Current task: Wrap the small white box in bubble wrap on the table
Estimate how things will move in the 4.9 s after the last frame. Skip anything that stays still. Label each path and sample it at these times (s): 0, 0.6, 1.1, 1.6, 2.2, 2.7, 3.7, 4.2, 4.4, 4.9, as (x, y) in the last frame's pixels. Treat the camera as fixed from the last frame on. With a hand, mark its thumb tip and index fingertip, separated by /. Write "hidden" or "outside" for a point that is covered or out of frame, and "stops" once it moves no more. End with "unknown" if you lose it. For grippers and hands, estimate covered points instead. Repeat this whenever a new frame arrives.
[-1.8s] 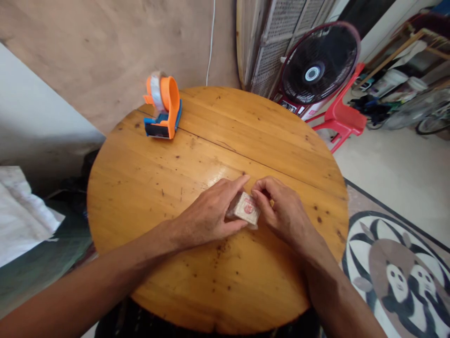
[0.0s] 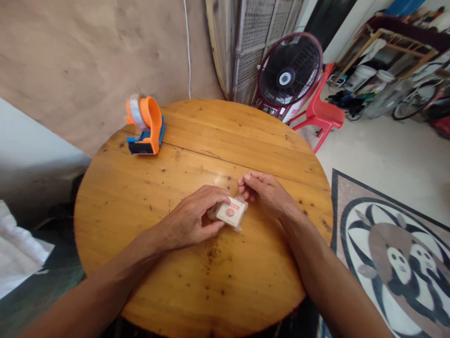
left hand: (220, 219)/(234, 202) (216, 219)/(233, 210) (215, 218)/(227, 219) (216, 218)/(225, 221) (214, 216)/(223, 219) (214, 216)/(223, 219) (213, 217)/(223, 220) (212, 216)/(220, 222) (214, 215)/(218, 222) (214, 219)/(237, 206)
right hand: (242, 176)/(239, 186) (239, 202)/(234, 199) (241, 194)/(242, 201) (242, 205)/(235, 205) (238, 201)/(232, 204) (240, 199)/(236, 200) (240, 203)/(232, 205) (238, 199)/(234, 203) (238, 198)/(235, 200) (243, 202)/(239, 204)

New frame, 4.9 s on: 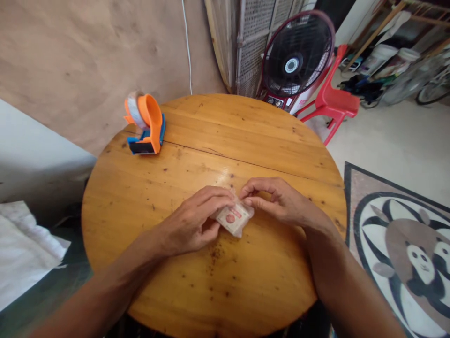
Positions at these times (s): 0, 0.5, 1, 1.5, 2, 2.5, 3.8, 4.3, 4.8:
small white box with red logo: (233, 218) (236, 214) (233, 208) (233, 203) (230, 203) stops
sheet of bubble wrap: (235, 217) (238, 211) (236, 206) (234, 202) (229, 204) stops
left hand: (216, 219)/(240, 206) (216, 215)/(239, 212) (217, 213)/(233, 200) (220, 211)/(229, 195) (218, 211)/(225, 191) (216, 210)/(225, 188) stops
right hand: (246, 202)/(243, 204) (256, 215)/(256, 212) (260, 194)/(257, 192) (253, 200)/(245, 202) (233, 196)/(233, 194) (233, 190)/(233, 195) (232, 198)/(228, 193) (234, 185)/(236, 190) (231, 192)/(234, 195)

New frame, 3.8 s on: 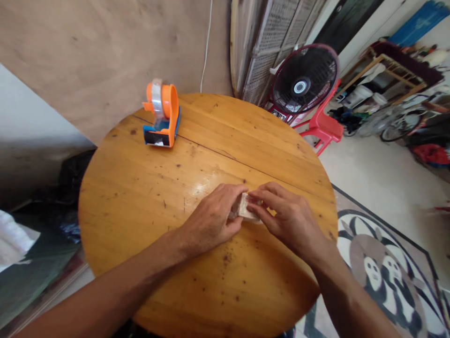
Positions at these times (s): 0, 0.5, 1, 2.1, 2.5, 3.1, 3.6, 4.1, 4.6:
small white box with red logo: (247, 207) (249, 207) (249, 208) (251, 210) (252, 212) stops
sheet of bubble wrap: (246, 208) (248, 208) (247, 209) (251, 209) (252, 211) (254, 213) (256, 216) (255, 217) (252, 216)
left hand: (235, 214)/(250, 192) (235, 215)/(250, 193) (236, 215)/(250, 192) (234, 215)/(253, 200) (235, 218)/(253, 206) (234, 219)/(254, 208) (237, 220)/(256, 214) (236, 219)/(255, 214) (234, 218)/(252, 213)
right hand: (254, 205)/(248, 199) (256, 192)/(255, 197) (252, 199)/(252, 202) (258, 183)/(262, 193) (263, 182)/(265, 192) (275, 181)/(266, 181) (265, 204)/(255, 203) (261, 201)/(254, 205) (255, 199)/(250, 201)

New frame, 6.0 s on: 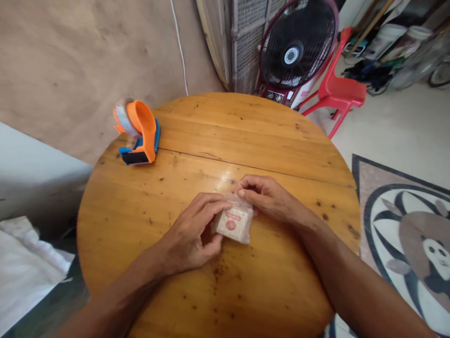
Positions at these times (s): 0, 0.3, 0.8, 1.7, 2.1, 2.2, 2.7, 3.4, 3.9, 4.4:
small white box with red logo: (233, 223) (233, 222) (236, 220) (237, 226) (236, 228) (236, 234) (229, 262) (231, 252) (228, 249) (228, 245)
sheet of bubble wrap: (234, 220) (234, 218) (236, 216) (239, 214) (245, 208) (244, 211) (241, 227) (239, 230) (230, 230) (232, 225)
left hand: (215, 232)/(235, 205) (220, 234)/(238, 205) (223, 231)/(245, 201) (221, 233)/(244, 207) (224, 242)/(247, 221) (225, 253)/(246, 221) (235, 257)/(245, 229) (251, 199)/(255, 193) (247, 188)/(232, 193) (242, 180)/(233, 190)
right hand: (240, 193)/(242, 198) (238, 192)/(241, 200) (246, 180)/(239, 192) (243, 183)/(249, 193) (256, 168)/(254, 177) (259, 168)/(256, 175) (264, 166)/(260, 174) (276, 156)/(266, 165) (235, 197)/(251, 200) (255, 177)/(262, 197)

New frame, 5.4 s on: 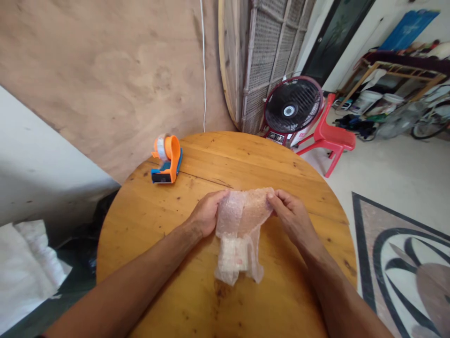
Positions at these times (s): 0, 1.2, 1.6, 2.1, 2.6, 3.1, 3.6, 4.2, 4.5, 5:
small white box with red logo: (234, 254) (236, 251) (240, 249) (239, 236) stops
sheet of bubble wrap: (240, 233) (245, 235) (245, 230) (238, 219) (239, 219) (239, 237) (237, 244) (232, 245) (234, 244) (232, 248)
left hand: (232, 190)/(239, 196) (249, 215)/(228, 216) (226, 210)/(222, 218) (209, 195)/(209, 201) (211, 192)/(208, 199) (212, 188)/(207, 198) stops
right hand: (268, 194)/(269, 208) (266, 194)/(260, 195) (270, 190)/(266, 190) (273, 188)/(270, 189) (276, 187)/(272, 187) (275, 187)/(271, 188) (276, 187)/(273, 189) (317, 177)/(291, 182) (312, 177)/(290, 185) (329, 182)/(293, 191)

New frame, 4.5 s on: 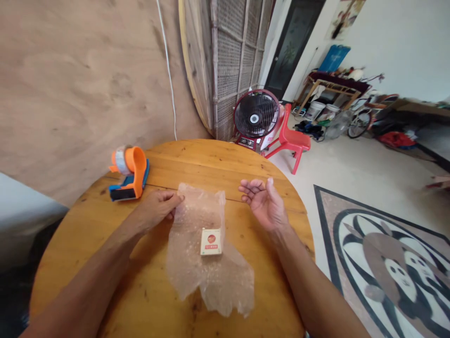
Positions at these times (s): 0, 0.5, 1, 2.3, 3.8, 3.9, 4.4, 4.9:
sheet of bubble wrap: (207, 251) (196, 258) (193, 251) (202, 256) stops
left hand: (187, 196)/(177, 210) (185, 196)/(176, 208) (184, 197)/(174, 208) (203, 212)/(213, 212) (214, 218)/(214, 225) (213, 219)/(212, 225) (212, 214)/(212, 219) (211, 210)/(215, 211)
right hand: (270, 177)/(254, 185) (280, 180)/(255, 190) (202, 280)/(187, 232) (234, 195)/(227, 193) (216, 212)/(216, 214) (218, 212)/(216, 213) (224, 207)/(216, 206) (223, 207)/(224, 212)

